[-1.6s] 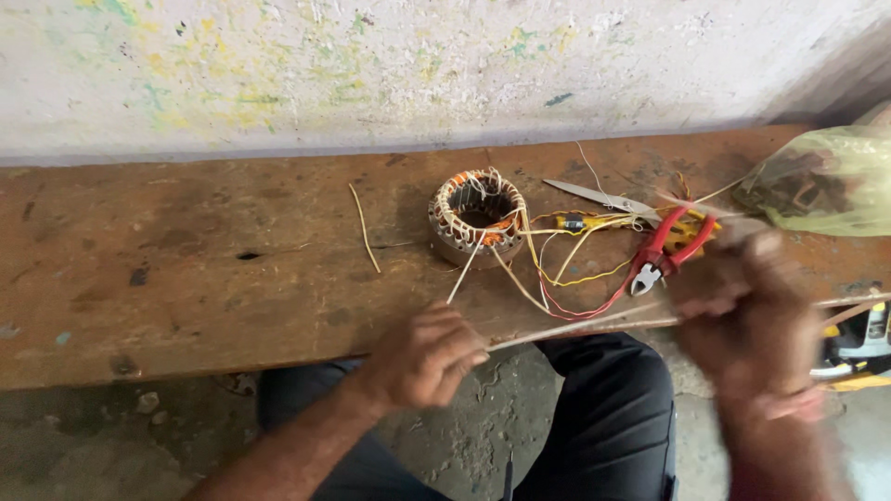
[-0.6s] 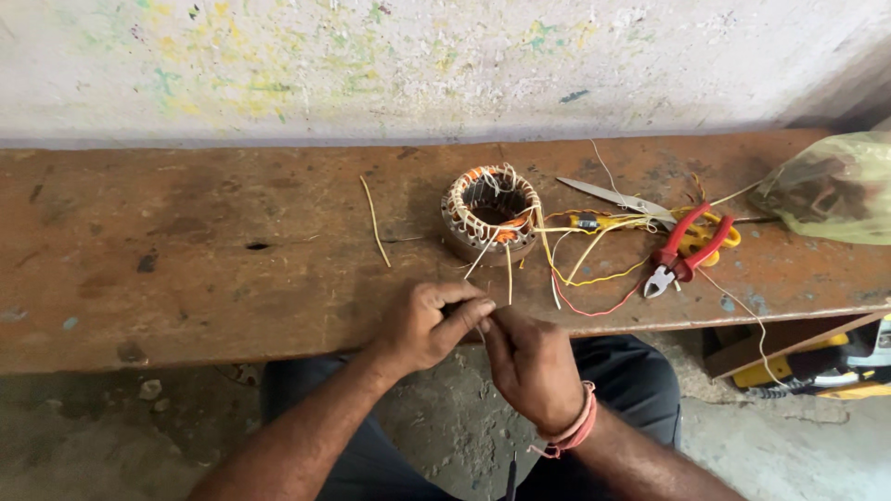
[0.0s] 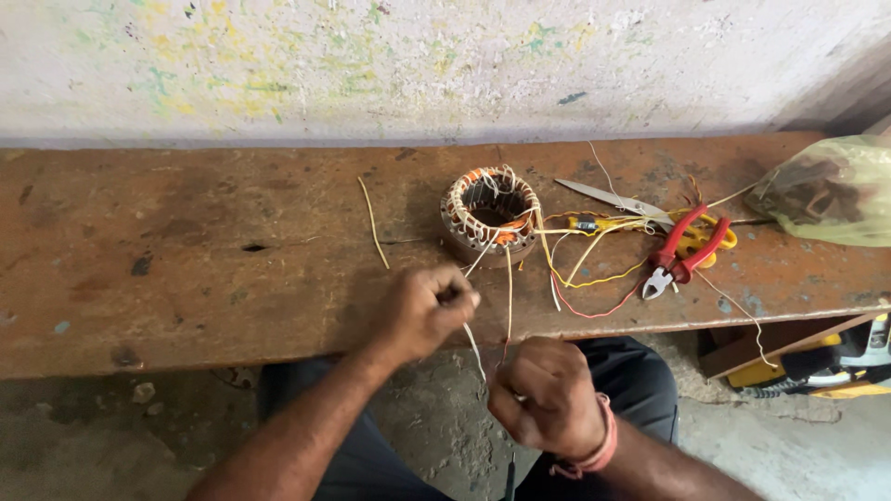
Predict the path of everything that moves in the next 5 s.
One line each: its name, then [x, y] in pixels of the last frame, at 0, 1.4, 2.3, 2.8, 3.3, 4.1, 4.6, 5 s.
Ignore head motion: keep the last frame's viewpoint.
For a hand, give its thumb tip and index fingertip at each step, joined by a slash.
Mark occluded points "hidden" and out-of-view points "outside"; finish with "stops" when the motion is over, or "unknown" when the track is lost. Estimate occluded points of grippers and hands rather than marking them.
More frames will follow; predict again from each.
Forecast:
white binding string: [472, 341] [506, 372] [507, 370] [503, 371] [545, 225] [530, 282] [523, 241] [509, 282]
left hand: [479, 298]/[469, 305] [476, 284]/[473, 273] [476, 283]/[470, 277] [475, 279]/[470, 275] [470, 282]/[467, 277] [531, 375]/[531, 349] [473, 248]/[482, 215] [485, 242]/[492, 223]
right hand: [495, 371]/[515, 385] [525, 234]/[530, 224] [512, 217]/[497, 230] [507, 218]/[496, 223] [688, 46]/[689, 5] [522, 250]/[513, 236] [521, 214]/[523, 216] [521, 290]/[513, 273]

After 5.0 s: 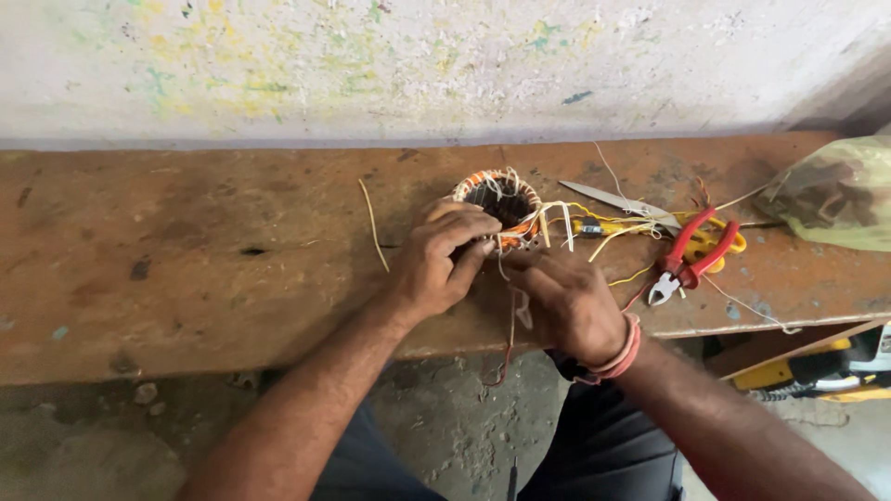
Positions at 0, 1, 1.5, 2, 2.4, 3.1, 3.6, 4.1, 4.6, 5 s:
wound motor stator with lead wires: [497, 216] [493, 217] [493, 219] [493, 219] [493, 219] [491, 230] stops
white binding string: [512, 285] [569, 184] [533, 175] [506, 168] [539, 138] [477, 159] [476, 160] [471, 172] [468, 160] [489, 143]
left hand: [488, 244]/[495, 225] [497, 246]/[490, 236] [500, 226]/[495, 214] [544, 88]/[540, 99] [582, 39]/[582, 35] [499, 296]/[494, 240] [495, 289]/[499, 246] [495, 289]/[495, 237] [496, 288]/[496, 240] [472, 215]/[460, 172]
right hand: [524, 294]/[516, 277] [706, 159]/[690, 181] unknown

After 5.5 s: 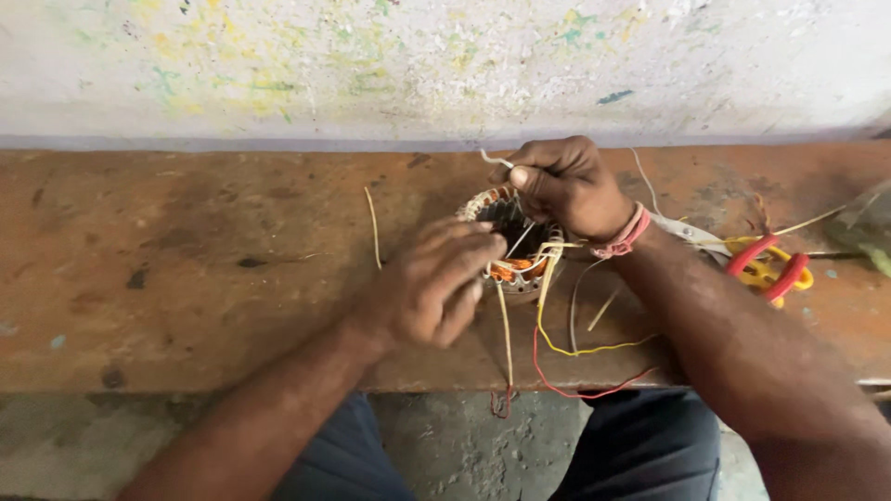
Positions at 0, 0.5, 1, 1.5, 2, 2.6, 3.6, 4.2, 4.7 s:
white binding string: [504, 163] [492, 178] [489, 170] [493, 168] [492, 171] [518, 176] [529, 246] [489, 257] [477, 263]
left hand: [475, 284]/[496, 238] [496, 312]/[500, 258] [480, 312]/[510, 290] [501, 278]/[498, 265] [498, 272]/[506, 261] [499, 269]/[498, 259] [492, 263]/[504, 253] [490, 286]/[493, 253] [479, 271]/[493, 245]
right hand: [511, 168]/[496, 179] [494, 184]/[487, 189] [483, 172]/[480, 186] [485, 172]/[481, 188] [494, 178]/[487, 191] [530, 202]/[517, 211] [567, 269]/[540, 274] [485, 290]/[467, 296] [446, 311]/[437, 306]

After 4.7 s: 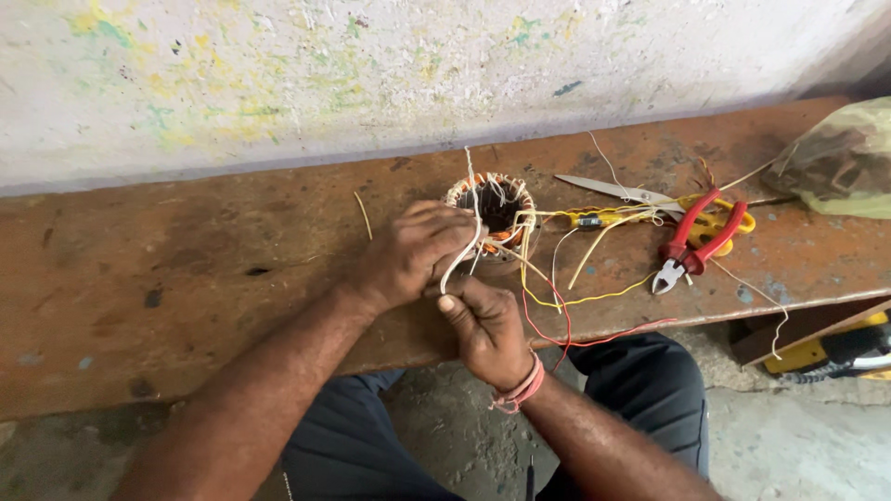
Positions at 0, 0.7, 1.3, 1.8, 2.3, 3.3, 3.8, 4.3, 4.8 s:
white binding string: [465, 250] [470, 252] [468, 251] [466, 272] [507, 310] [479, 318] [477, 320] [495, 317] [498, 321]
left hand: [468, 258]/[478, 234] [471, 258]/[466, 249] [472, 246]/[472, 238] [465, 262]/[473, 269] [479, 265]/[477, 273] [475, 265]/[472, 263] [477, 265]/[474, 256] stops
right hand: [442, 298]/[433, 296] [469, 293]/[451, 287] [455, 291]/[444, 293] [465, 322]/[452, 322] [645, 296]/[640, 330] [498, 289]/[505, 293] [489, 316]/[484, 301] [514, 283]/[519, 276] [508, 287]/[510, 274]

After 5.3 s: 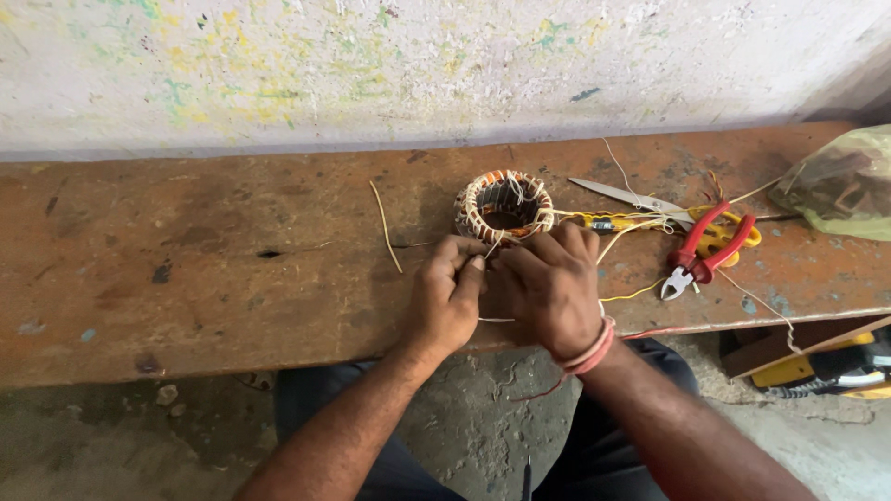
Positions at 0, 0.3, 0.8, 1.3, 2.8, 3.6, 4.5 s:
white binding string: [496, 320] [500, 321] [541, 306] [542, 305] [531, 212] [515, 296] [524, 283]
left hand: [478, 262]/[485, 255] [483, 261]/[490, 255] [483, 262]/[489, 255] [483, 259]/[488, 249] [491, 284]/[493, 277] [488, 255]/[503, 240] [498, 250]/[498, 243]
right hand: [500, 267]/[505, 261] [508, 261]/[511, 242] [506, 209]/[496, 218] [513, 223]/[510, 228] [504, 282]/[495, 253] [520, 260]/[521, 253] [532, 242]/[535, 238]

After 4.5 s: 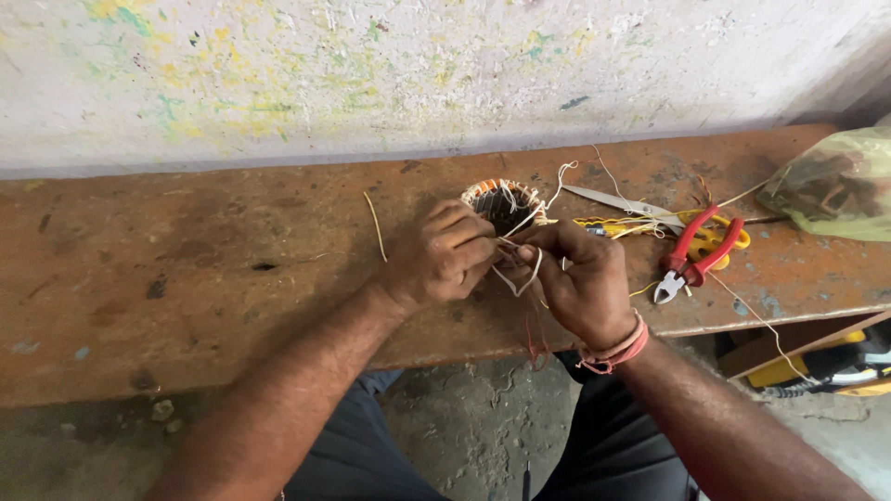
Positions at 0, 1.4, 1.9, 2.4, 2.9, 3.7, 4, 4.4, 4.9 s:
white binding string: [519, 289] [499, 298] [500, 297] [497, 292] [524, 226] [515, 232] [524, 188] [513, 211] [521, 194]
left hand: [492, 257]/[492, 251] [487, 255]/[492, 248] [501, 245]/[493, 237] [494, 241]/[489, 236] [495, 241]/[494, 234] [520, 247]/[508, 228] [524, 245]/[511, 228] [511, 252]/[501, 235] [498, 265]/[489, 246]
right hand: [526, 249]/[528, 245] [509, 295]/[502, 279] [513, 291]/[504, 273] [508, 298]/[499, 284] [495, 314]/[494, 292] [528, 213]/[513, 215] [531, 144]/[528, 141] [515, 219]/[494, 209] [525, 143]/[513, 170]

